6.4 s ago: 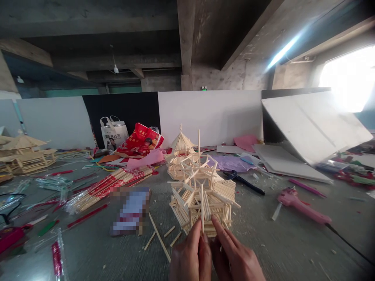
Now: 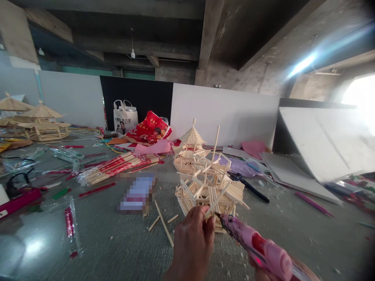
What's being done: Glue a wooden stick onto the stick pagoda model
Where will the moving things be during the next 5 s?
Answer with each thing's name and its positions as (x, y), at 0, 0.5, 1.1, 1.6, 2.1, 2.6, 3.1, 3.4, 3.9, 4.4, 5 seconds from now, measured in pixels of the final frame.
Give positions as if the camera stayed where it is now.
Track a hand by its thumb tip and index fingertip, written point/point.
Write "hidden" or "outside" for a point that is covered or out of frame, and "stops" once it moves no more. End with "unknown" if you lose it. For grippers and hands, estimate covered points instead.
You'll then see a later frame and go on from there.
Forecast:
thin wooden stick: (216, 202) (211, 203) (209, 204) (215, 208) (217, 207) (213, 207) (215, 207) (211, 205) (202, 198) stops
left hand: (209, 218)/(210, 212) (208, 221)/(209, 211) (211, 219)/(210, 210) (210, 221)/(212, 207) (210, 222)/(212, 207) (209, 220)/(210, 207) (209, 221)/(211, 208) (209, 221)/(210, 207) (215, 214)/(214, 225) (219, 213)/(218, 220) (217, 212)/(217, 220)

